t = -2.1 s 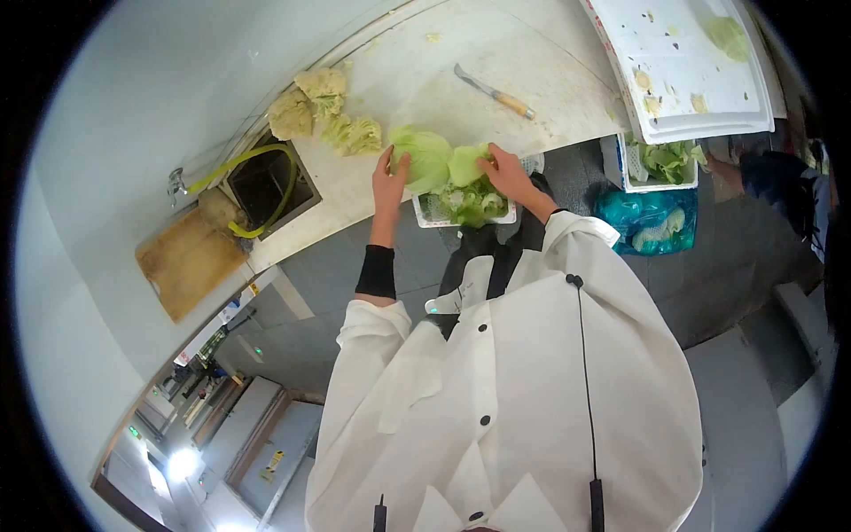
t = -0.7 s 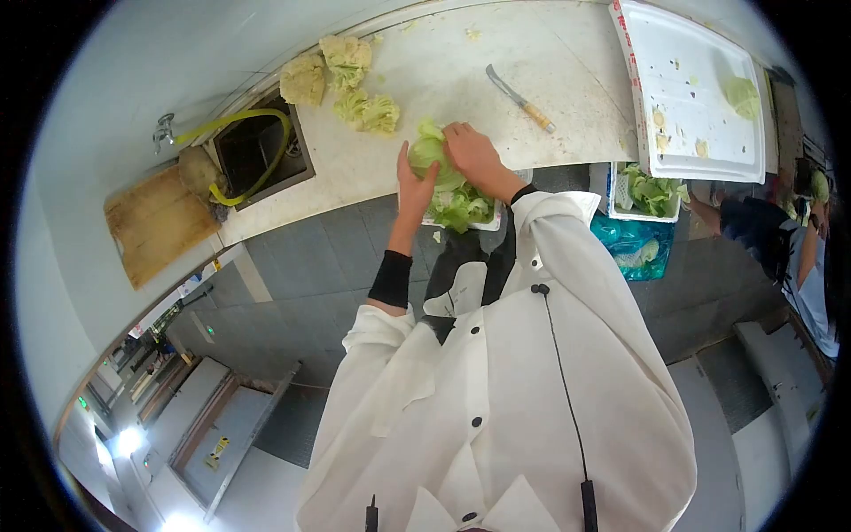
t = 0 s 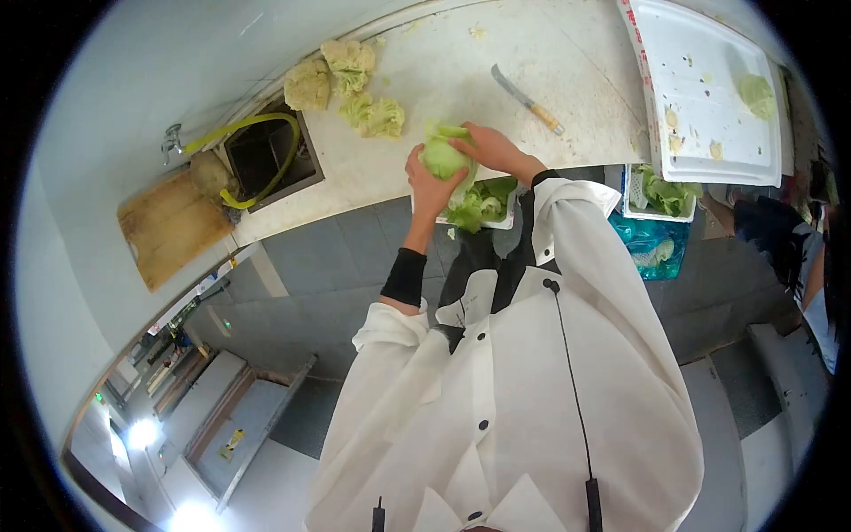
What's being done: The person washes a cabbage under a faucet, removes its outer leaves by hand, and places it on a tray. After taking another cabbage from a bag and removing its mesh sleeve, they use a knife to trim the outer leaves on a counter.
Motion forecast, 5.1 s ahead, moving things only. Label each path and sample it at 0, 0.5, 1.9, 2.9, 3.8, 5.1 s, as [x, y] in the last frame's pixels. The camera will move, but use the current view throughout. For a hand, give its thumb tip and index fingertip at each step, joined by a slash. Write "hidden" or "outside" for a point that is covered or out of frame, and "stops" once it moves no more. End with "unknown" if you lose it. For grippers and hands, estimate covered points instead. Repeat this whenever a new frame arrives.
pale green cabbage head: [447, 157] [448, 158] [443, 162] [439, 166] [435, 169] [433, 188]
green cabbage leaf: [451, 132] [452, 134] [456, 138] [457, 143] [463, 144] hidden
left hand: [464, 168]/[419, 142] [463, 172]/[426, 137] [456, 177]/[432, 138] [452, 177]/[430, 138] [439, 177]/[423, 140] [357, 256]/[325, 165]
right hand: [453, 141]/[461, 123] [457, 143]/[460, 135] [458, 154]/[468, 143] [461, 153]/[466, 139] [469, 149]/[471, 135] [464, 178]/[433, 162]

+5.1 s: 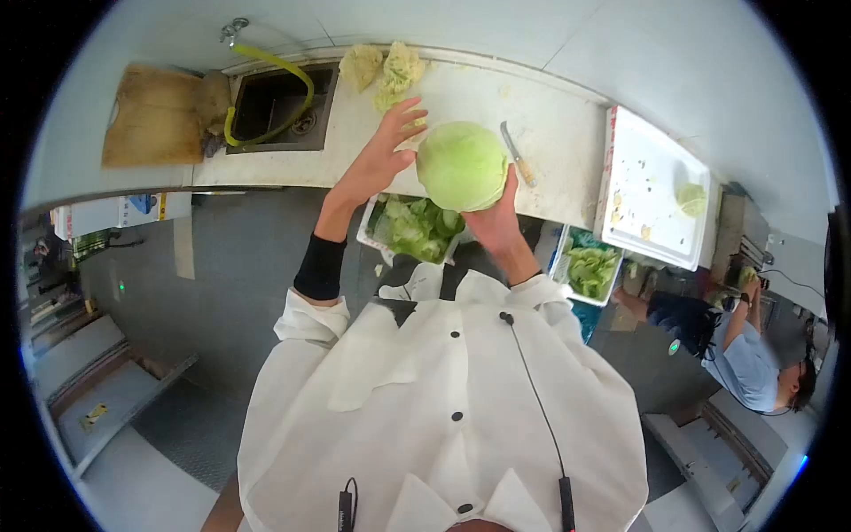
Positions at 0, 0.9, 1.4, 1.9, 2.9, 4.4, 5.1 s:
pale green cabbage head: [461, 166] [384, 217] [428, 223] [382, 240] [346, 211] [351, 243] [352, 247]
left hand: [429, 161]/[420, 99] [353, 215]/[383, 163] [368, 220]/[418, 197] [314, 259]/[356, 204] [278, 227]/[340, 175] [292, 257]/[345, 207] [303, 266]/[353, 210]
right hand: [494, 164]/[467, 150] [409, 240]/[428, 232] [474, 269]/[485, 273] [462, 272]/[471, 276] [407, 261]/[415, 256] [469, 263]/[473, 253] [407, 255]/[416, 248]

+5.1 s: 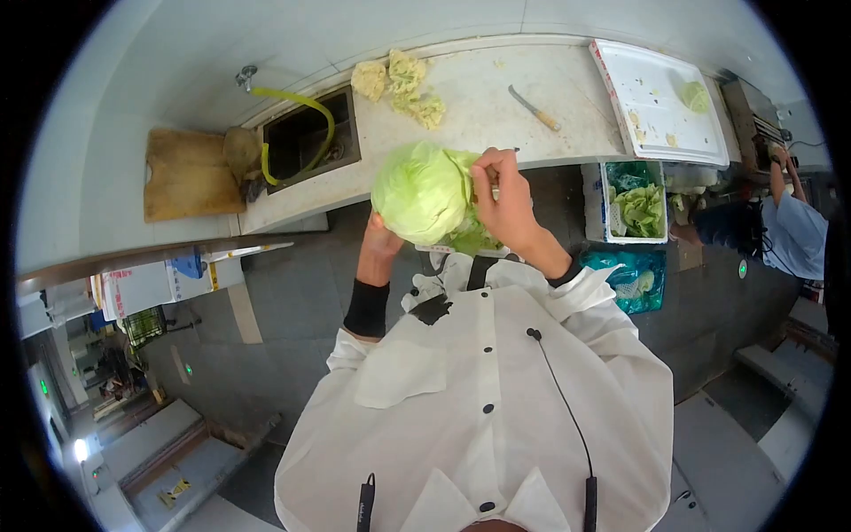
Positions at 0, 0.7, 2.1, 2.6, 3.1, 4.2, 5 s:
pale green cabbage head: [419, 193] [424, 203] [403, 175] [408, 174] [403, 152] [453, 167] [480, 199]
left hand: [378, 212]/[410, 168] [377, 214]/[405, 167] [375, 206]/[374, 140] [392, 203]/[376, 138] [352, 162]/[401, 133] [405, 166]/[445, 149] [421, 195]/[463, 175]
right hand: [472, 169]/[478, 161] [481, 148]/[483, 146] [438, 191]/[457, 196] [461, 186]/[465, 194] [483, 197]/[480, 162] [468, 187]/[499, 141] [510, 218]/[524, 171]

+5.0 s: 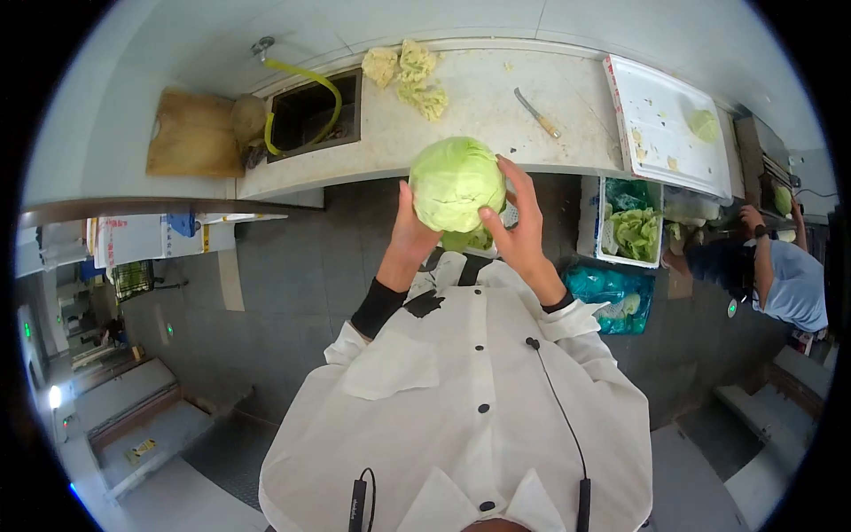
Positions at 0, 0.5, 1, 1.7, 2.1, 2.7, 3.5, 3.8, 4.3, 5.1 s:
pale green cabbage head: [456, 185] [473, 211] [425, 189] [386, 188] [394, 184] [394, 176] [397, 180] [395, 174] [403, 174] [413, 179]
pale green cabbage leaf: hidden [486, 184] [424, 136] [397, 131] [436, 116] [485, 164] hidden hidden hidden hidden
pale green cabbage leaf: hidden hidden hidden hidden hidden hidden hidden hidden [444, 153] [471, 144]
left hand: [401, 175]/[446, 162] [443, 201]/[457, 177] [396, 176]/[415, 159] [365, 188]/[380, 147] [353, 179]/[391, 152] [349, 172]/[379, 152] [353, 172]/[389, 145] unknown
right hand: [482, 206]/[502, 162] [500, 199]/[487, 168] [454, 126]/[461, 122] [386, 136]/[401, 127] [434, 101]/[462, 116] [510, 153]/[508, 147] [429, 160]/[428, 141] [436, 158]/[432, 135] [447, 148]/[439, 145] [469, 133]/[472, 145]

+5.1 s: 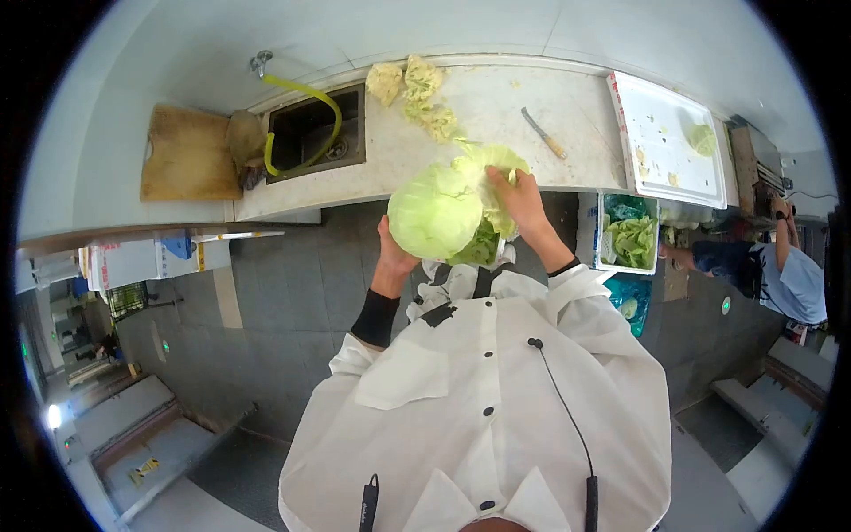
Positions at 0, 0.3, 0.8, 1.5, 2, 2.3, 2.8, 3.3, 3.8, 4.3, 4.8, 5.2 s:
pale green cabbage head: [433, 213] [383, 228] [396, 193] [433, 172] [432, 154] [421, 152] [404, 154] [421, 157] [414, 155] [440, 198] [454, 201] [450, 207]
left hand: [380, 209]/[417, 190] [359, 214]/[400, 188] [344, 205]/[385, 174] [393, 170]/[425, 154] [391, 161]/[426, 145] [379, 156]/[419, 143] [364, 166]/[392, 142] [382, 164]/[416, 144] [369, 160]/[410, 137] [403, 167]/[436, 167] [435, 201]/[450, 185] [429, 201]/[437, 188]
right hand: [491, 166]/[491, 177] [511, 163]/[516, 169] [454, 201]/[455, 172] [463, 179]/[471, 169] [451, 218]/[454, 212] [468, 219]/[472, 213] [459, 208]/[466, 177] [449, 204]/[455, 198] [478, 218]/[483, 210] [450, 216]/[438, 151] [464, 198]/[483, 168] [479, 201]/[487, 183]

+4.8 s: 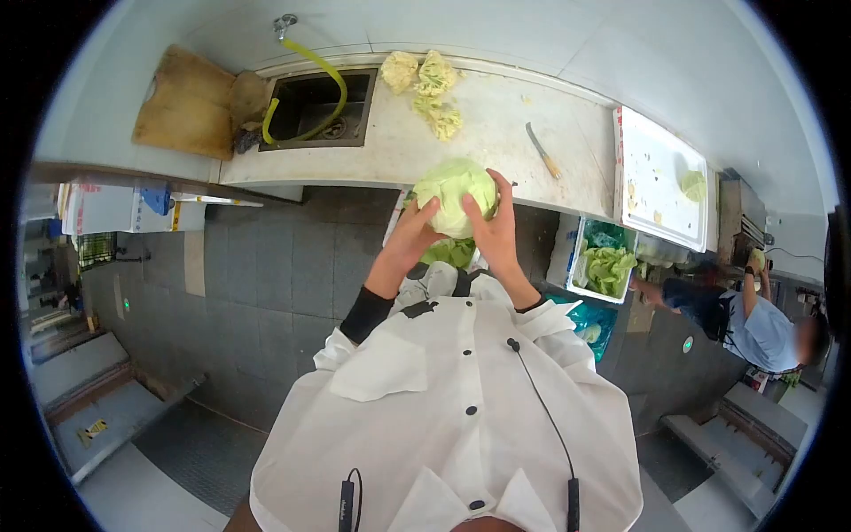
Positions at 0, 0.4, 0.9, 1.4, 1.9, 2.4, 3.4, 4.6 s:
pale green cabbage head: [456, 198] [450, 203] [441, 204] [386, 198] [415, 201] [421, 205] [385, 216] [385, 232]
left hand: [439, 194]/[453, 182] [430, 193]/[438, 183] [409, 183]/[438, 179] [366, 208]/[395, 185] [382, 192]/[417, 179] [395, 188]/[441, 183] [379, 195]/[423, 185] [391, 208]/[431, 198]
right hand: [467, 197]/[489, 172] [482, 202]/[493, 186] [527, 166]/[523, 171] [467, 212]/[470, 211] [450, 209]/[462, 170] [481, 181]/[486, 174] [455, 219]/[463, 210] [451, 238]/[455, 234]

